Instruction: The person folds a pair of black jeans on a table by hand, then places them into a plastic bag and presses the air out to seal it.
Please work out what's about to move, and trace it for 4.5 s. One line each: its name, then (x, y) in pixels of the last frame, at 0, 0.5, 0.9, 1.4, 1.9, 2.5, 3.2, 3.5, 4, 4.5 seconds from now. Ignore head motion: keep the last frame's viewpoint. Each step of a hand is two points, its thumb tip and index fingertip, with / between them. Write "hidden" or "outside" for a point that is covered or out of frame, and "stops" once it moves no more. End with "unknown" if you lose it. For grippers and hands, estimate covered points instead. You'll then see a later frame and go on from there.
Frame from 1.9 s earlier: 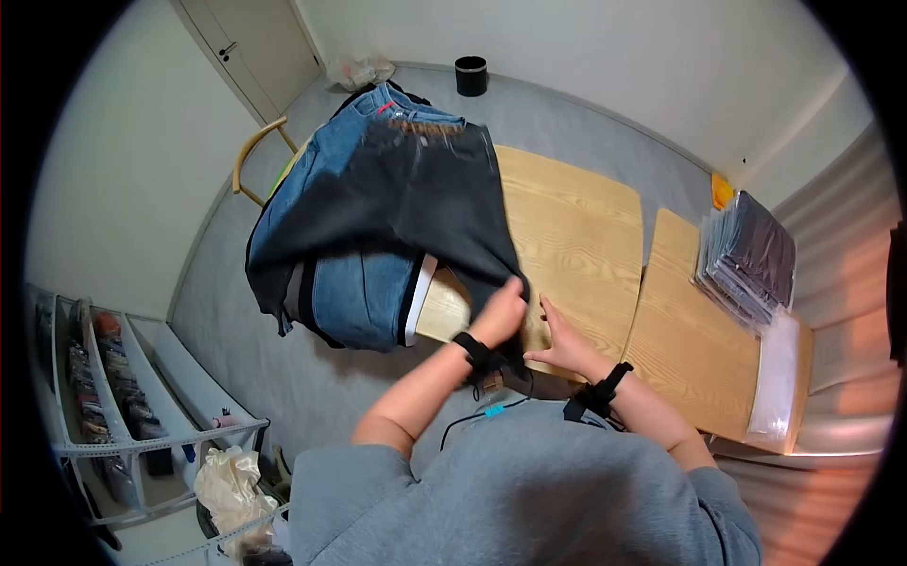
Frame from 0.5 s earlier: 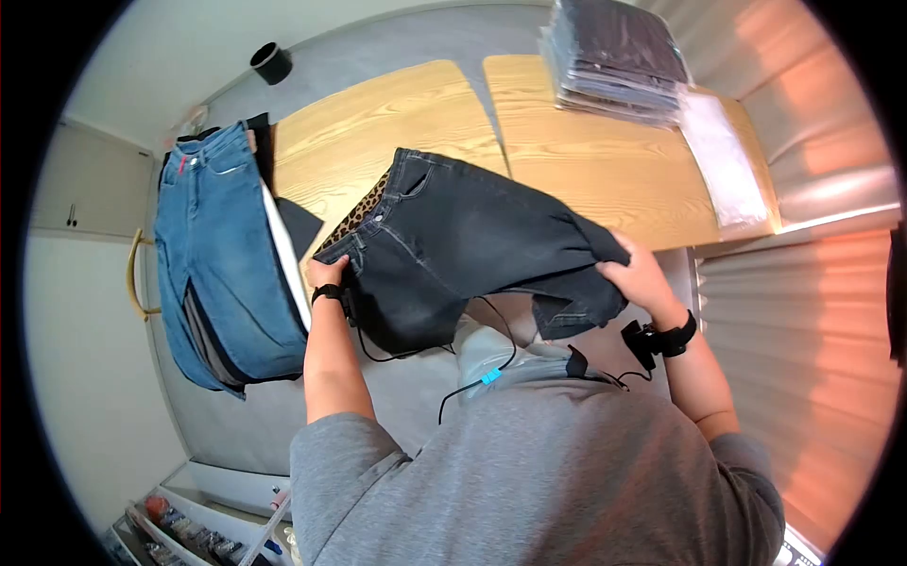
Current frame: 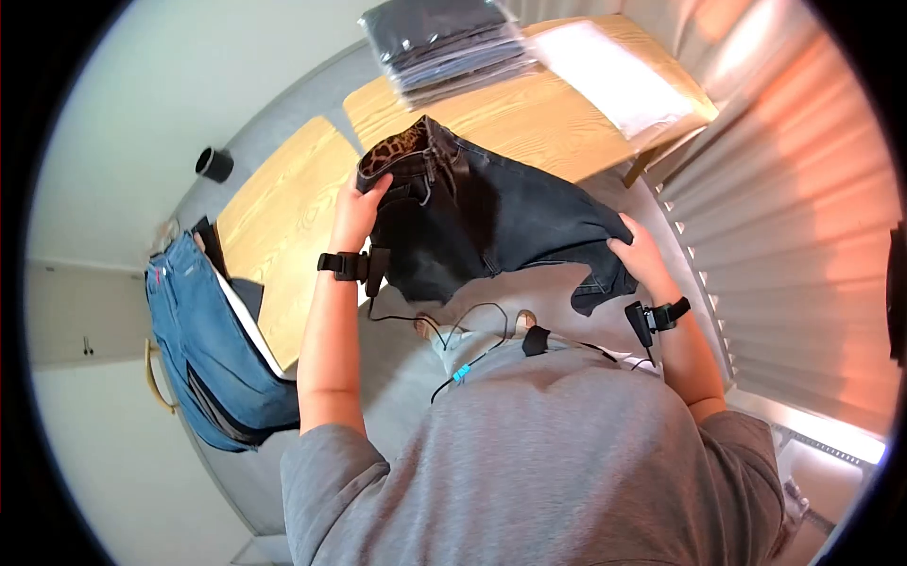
black jeans with leopard-print waistband lining: (475, 219) (674, 233) (679, 231) (720, 232) (674, 237) (722, 183) (687, 250) (668, 233) (637, 204) (564, 90)
left hand: (390, 174)/(385, 159) (650, 198)/(660, 170) (673, 178)/(680, 146) (623, 124)/(621, 91) (616, 113)/(611, 96) (713, 169)/(704, 140) (710, 214)/(693, 200) (659, 201)/(715, 147) (670, 171)/(667, 136) outside
right hand: (611, 240)/(606, 217) (687, 229)/(708, 205) (718, 226)/(714, 203) (787, 267)/(792, 258) (758, 235)/(757, 223) (722, 180)/(718, 173) (686, 197)/(703, 174) (669, 206)/(677, 172) (642, 238)/(663, 194) (610, 242)/(621, 234)

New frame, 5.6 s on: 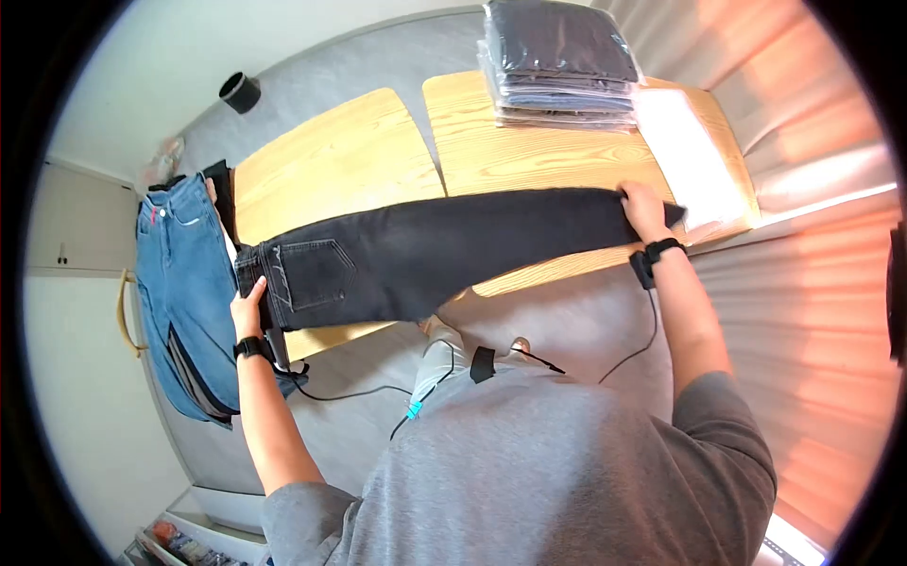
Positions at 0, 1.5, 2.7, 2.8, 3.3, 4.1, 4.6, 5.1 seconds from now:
black jeans with leopard-print waistband lining: (432, 252) (475, 216) (449, 231) (449, 231) (422, 235) (421, 243) (423, 241) (428, 236)
left hand: (260, 275)/(260, 273) (372, 299)/(365, 276) (423, 300)/(415, 275) (421, 300)/(415, 274) (394, 294)/(396, 273) (392, 304)/(397, 281) (372, 288)/(370, 282) (378, 267)/(368, 281)
right hand: (622, 194)/(622, 185) (616, 184)/(611, 186) (568, 186)/(566, 172) (515, 223)/(505, 208) (436, 271)/(423, 259) (452, 277)/(434, 256) (470, 262)/(460, 251) (453, 244)/(465, 247)

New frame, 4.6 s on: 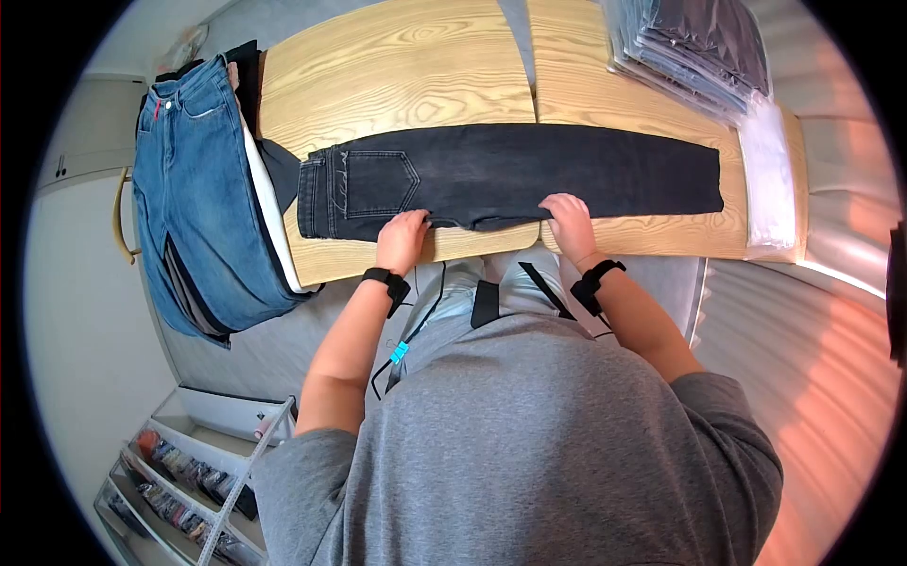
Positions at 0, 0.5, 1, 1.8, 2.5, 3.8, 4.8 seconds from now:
black jeans with leopard-print waistband lining: (496, 174) (503, 170) (497, 165) (545, 171) (559, 172) (470, 169) (471, 166)
left hand: (427, 220)/(426, 212) (438, 195)/(421, 208) (436, 193)/(420, 209) (466, 218)/(485, 194) (463, 222)/(484, 195) (471, 218)/(483, 189) (475, 224)/(499, 193)
right hand: (550, 215)/(542, 200) (534, 189)/(546, 196) (471, 190)/(486, 186) (658, 177)/(659, 178) (720, 193)/(714, 186) (533, 212)/(523, 180) (529, 135)/(541, 124)

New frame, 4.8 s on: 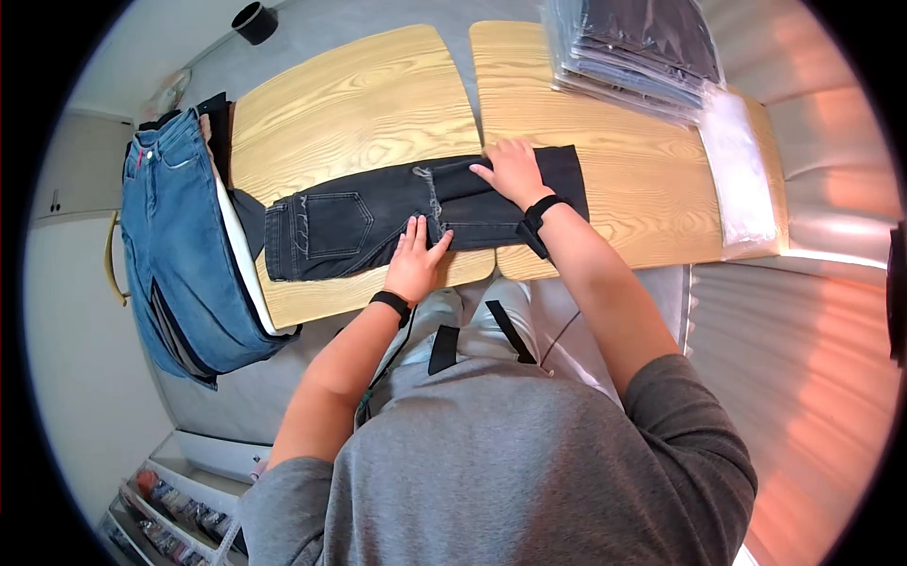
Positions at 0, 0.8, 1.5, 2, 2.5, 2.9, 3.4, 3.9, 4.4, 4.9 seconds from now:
black jeans with leopard-print waistband lining: (422, 202) (413, 207) (413, 207) (413, 207) (419, 211) (418, 206) (512, 170) (516, 190) (505, 187) (518, 187)
left hand: (429, 259)/(448, 226) (432, 258)/(448, 227) (431, 258)/(448, 228) (428, 265)/(444, 227) (281, 248)/(266, 249) (262, 226)/(276, 227) (588, 201)/(582, 200) (470, 253)/(480, 206) (475, 253)/(478, 205) (509, 256)/(499, 199)
right hand: (473, 165)/(485, 153) (438, 198)/(443, 163) (440, 211)/(439, 179) (440, 205)/(441, 176) (439, 224)/(437, 199) (441, 225)/(439, 201) (452, 242)/(450, 222) (449, 246)/(452, 220) (573, 192)/(585, 195) (581, 188)/(574, 183)

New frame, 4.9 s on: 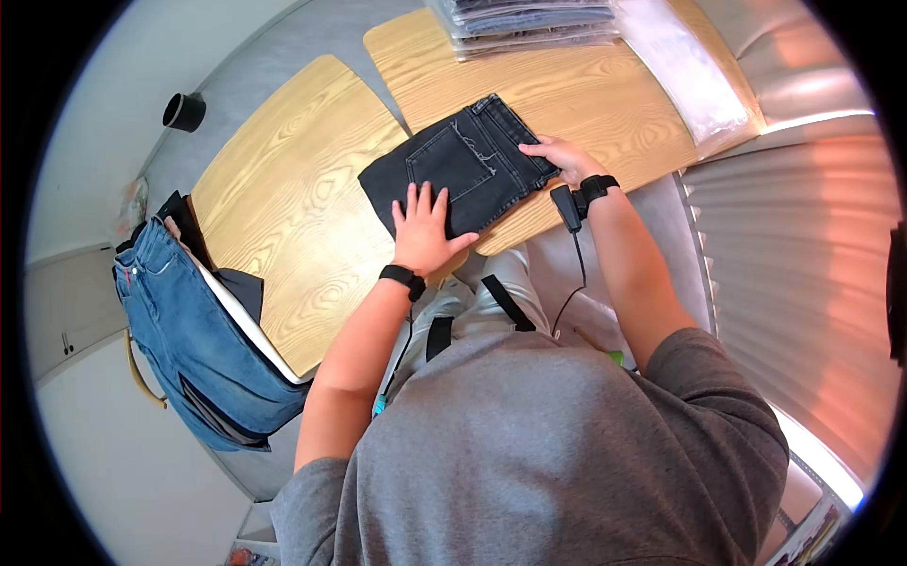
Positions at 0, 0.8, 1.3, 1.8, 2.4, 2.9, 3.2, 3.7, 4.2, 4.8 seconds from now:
black jeans with leopard-print waistband lining: (458, 167) (455, 164) (449, 161) (448, 161) (442, 160) (432, 161) stops
left hand: (473, 235)/(444, 185) (453, 197)/(443, 181) (459, 204)/(451, 180) (448, 205)/(439, 181) (452, 204)/(450, 177) (443, 206)/(447, 178) (438, 203)/(435, 170) (441, 198)/(451, 162) (447, 228)/(451, 184) (441, 220)/(446, 179)
right hand: (519, 142)/(513, 140) (504, 126)/(498, 125) (521, 178)/(485, 134) (514, 143)/(493, 131) (505, 172)/(475, 139) (502, 154)/(485, 148) (507, 134)/(488, 124) (497, 163)/(462, 142) (476, 146)/(463, 125) (485, 163)/(492, 169)

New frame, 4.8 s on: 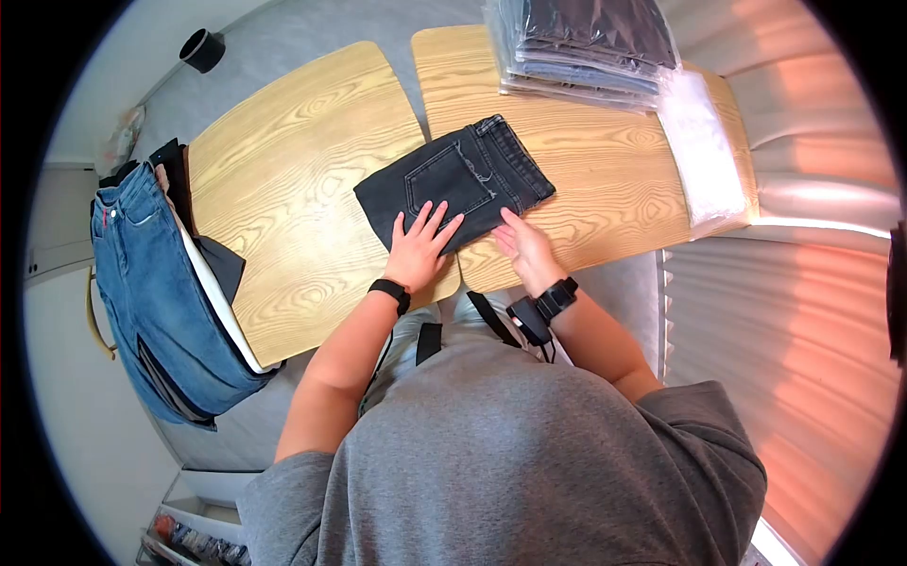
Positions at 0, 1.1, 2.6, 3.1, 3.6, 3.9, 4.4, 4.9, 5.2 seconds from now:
black jeans with leopard-print waistband lining: (452, 185) (444, 182) (434, 186) (442, 185) (436, 190) (430, 184) stops
left hand: (443, 250)/(461, 213) (455, 215)/(443, 204) (429, 223)/(431, 191) (433, 227)/(436, 191) (431, 227)/(436, 192) (432, 228)/(435, 192) (437, 227)/(439, 192) (443, 227)/(449, 189) (442, 227)/(448, 190)
right hand: (501, 206)/(503, 212) (529, 153)/(529, 133) (499, 166)/(473, 162) (518, 151)/(510, 129) (514, 187)/(481, 150) (504, 157)/(470, 149) (518, 157)/(488, 151) (514, 148)/(486, 137) (509, 143)/(503, 124)

